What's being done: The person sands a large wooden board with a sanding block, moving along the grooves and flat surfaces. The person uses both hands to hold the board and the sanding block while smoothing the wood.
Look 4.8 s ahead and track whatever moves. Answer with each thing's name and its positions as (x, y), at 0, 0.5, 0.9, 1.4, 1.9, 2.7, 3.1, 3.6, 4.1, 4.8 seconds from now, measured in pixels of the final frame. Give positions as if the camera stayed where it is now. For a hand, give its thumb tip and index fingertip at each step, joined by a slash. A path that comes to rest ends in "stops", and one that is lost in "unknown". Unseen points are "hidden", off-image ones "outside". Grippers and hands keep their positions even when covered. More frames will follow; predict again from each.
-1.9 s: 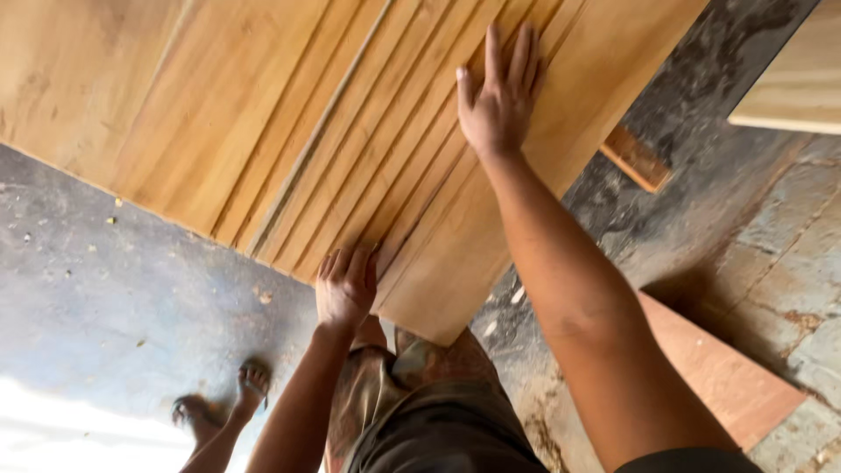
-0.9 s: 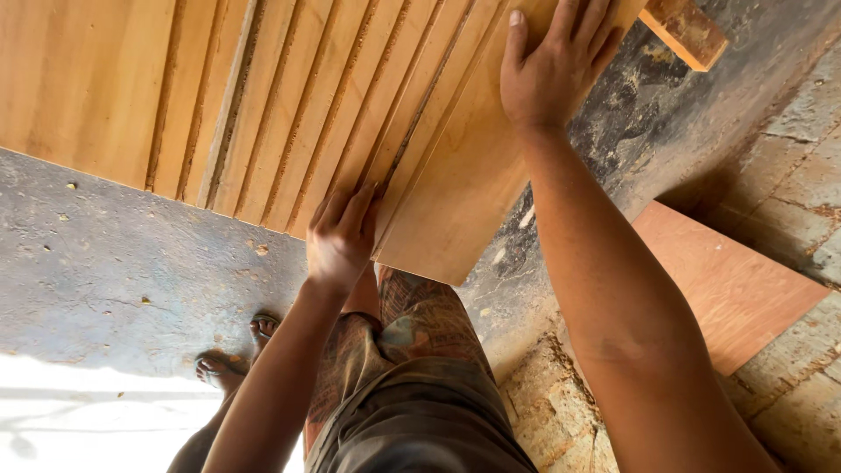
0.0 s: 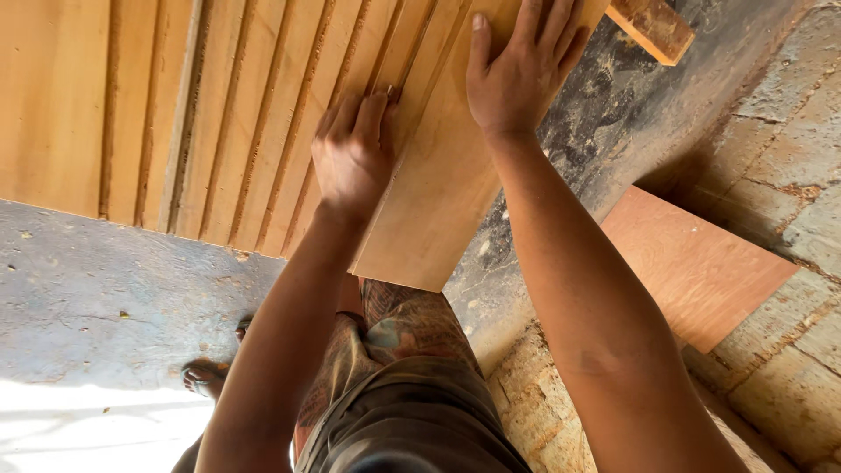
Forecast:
thin dark red sanding block: (389, 99) (367, 160) (367, 160) (376, 131) (395, 83) (380, 127) (376, 126) (374, 133) (379, 132) (403, 56)
left hand: (384, 110)/(380, 104) outside outside outside outside outside outside outside outside outside
right hand: (479, 19)/outside (481, 10)/outside (482, 20)/outside (373, 133)/(389, 117) (381, 110)/(397, 92) (382, 126)/(399, 109) (377, 123)/(393, 107) (375, 133)/(390, 119) (376, 137)/(398, 117) (398, 72)/(413, 55)

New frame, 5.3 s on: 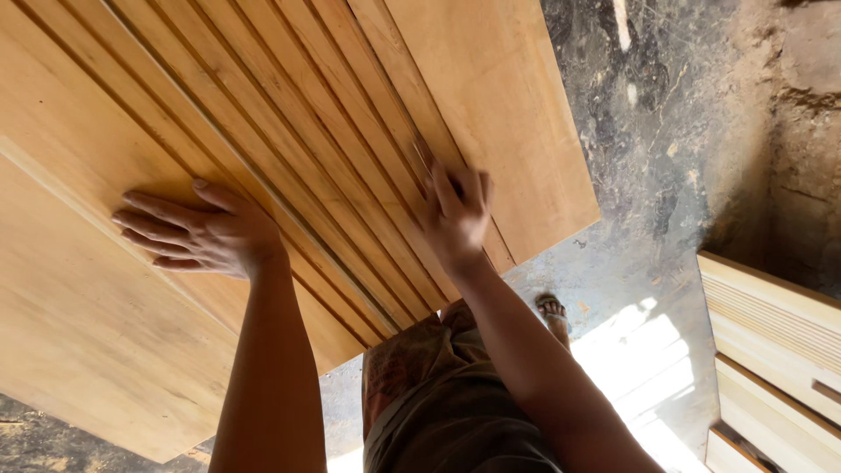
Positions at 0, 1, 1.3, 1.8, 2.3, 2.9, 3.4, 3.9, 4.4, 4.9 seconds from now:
thin dark red sanding block: (428, 164) (451, 193) (378, 68) (495, 279) (440, 259) (396, 194) (411, 221) (411, 221) (404, 202) (402, 199)
left hand: (193, 181)/(127, 196) (199, 188)/(134, 196) (196, 183)/(129, 195) (196, 191)/(135, 205) (197, 179)/(136, 196) (184, 193)/(106, 209) (195, 195)/(119, 209) (196, 196)/(124, 211) (410, 233)/(378, 225) (424, 236)/(398, 223)
right hand: (432, 175)/(429, 157) (454, 205)/(451, 190) (391, 104)/(388, 82) (493, 292)/(492, 280) (444, 265)/(437, 253) (410, 234)/(402, 210) (433, 125)/(458, 69) (429, 86)/(472, 1) stops

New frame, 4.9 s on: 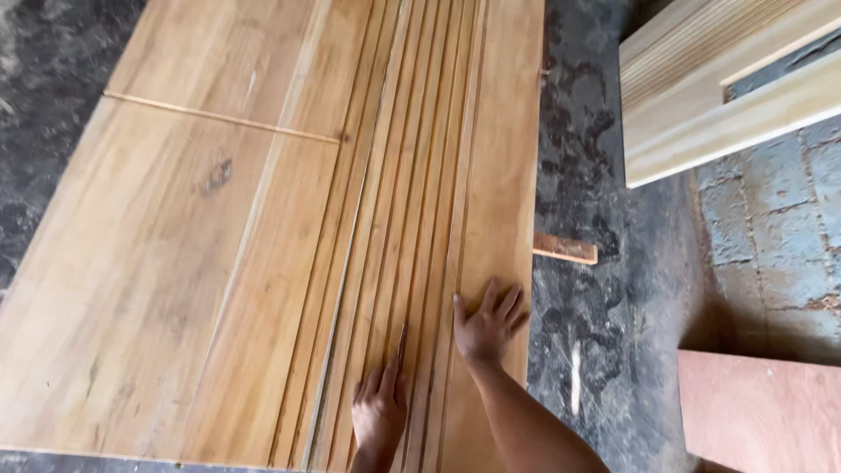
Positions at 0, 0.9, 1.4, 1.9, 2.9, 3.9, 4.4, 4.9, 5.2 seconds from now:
thin dark red sanding block: (399, 352) (408, 304) (396, 391) (393, 397) (403, 417) (392, 440) (391, 465) (395, 443) (402, 385)
left hand: (401, 379)/(392, 358) (413, 335)/(401, 310) (402, 384)/(394, 363) (391, 409)/(384, 394) (403, 416)/(399, 405) (392, 430)/(387, 419) (390, 461)/(388, 457) (392, 438)/(389, 432) (392, 405)/(393, 398)

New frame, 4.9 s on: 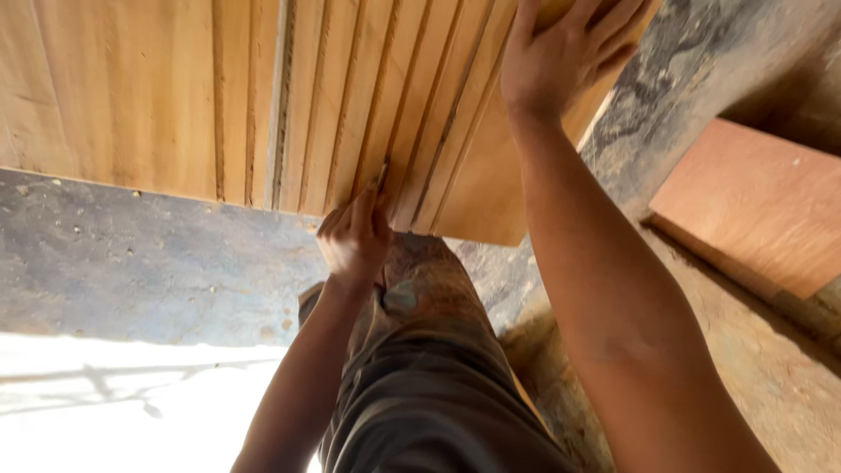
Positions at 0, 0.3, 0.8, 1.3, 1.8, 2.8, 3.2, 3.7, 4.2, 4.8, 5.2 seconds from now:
thin dark red sanding block: (381, 181) (397, 108) (421, 11) outside outside outside outside outside outside outside outside
left hand: (378, 181)/(374, 172) (380, 137)/(382, 126) (403, 50)/(403, 26) outside outside outside outside outside outside outside outside

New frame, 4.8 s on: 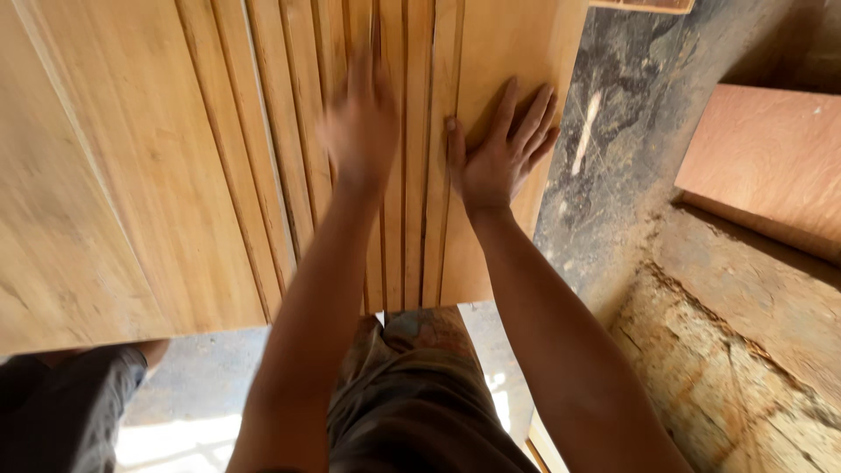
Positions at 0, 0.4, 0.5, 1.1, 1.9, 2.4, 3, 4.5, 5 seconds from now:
thin dark red sanding block: (374, 39) (370, 35) (374, 131) (379, 190) (386, 229) (370, 128) (372, 84) (373, 44) (376, 51)
left hand: (373, 79)/(365, 60) (375, 96)/(366, 75) (378, 123)/(366, 101) (201, 0)/outside outside outside outside outside outside
right hand: (453, 122)/(520, 84) (450, 113)/(519, 73) (448, 114)/(517, 73) (460, 129)/(514, 98) (383, 237)/(395, 221) (372, 147)/(378, 129) (366, 111)/(376, 96) (372, 93)/(382, 67) (372, 85)/(383, 68)

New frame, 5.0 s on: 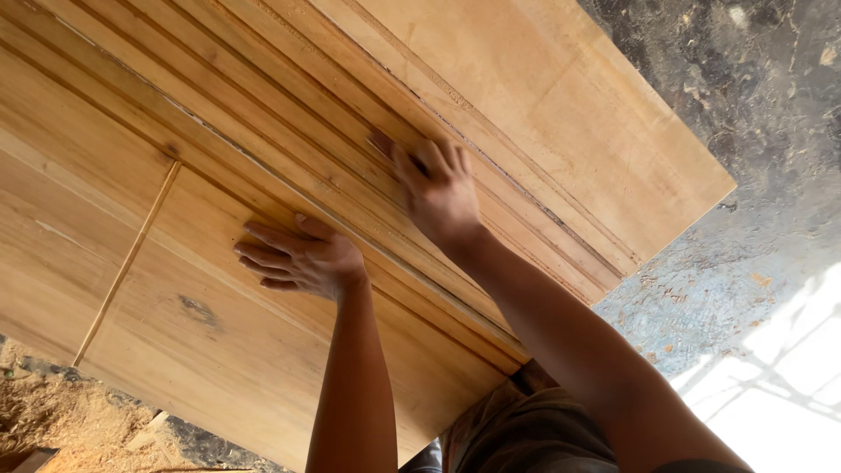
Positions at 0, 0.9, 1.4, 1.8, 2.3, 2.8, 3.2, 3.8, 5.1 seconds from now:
thin dark red sanding block: (388, 147) (371, 137) (339, 107) (469, 196) (491, 219) (467, 206) (367, 118) (314, 75) (310, 87)
right hand: (405, 171)/(400, 154) (397, 166)/(385, 142) (365, 145)/(353, 113) (484, 197)/(461, 179) (502, 225)/(484, 206) (484, 213)/(463, 193) (398, 147)/(369, 116) (349, 104)/(311, 64) (335, 114)/(304, 85)

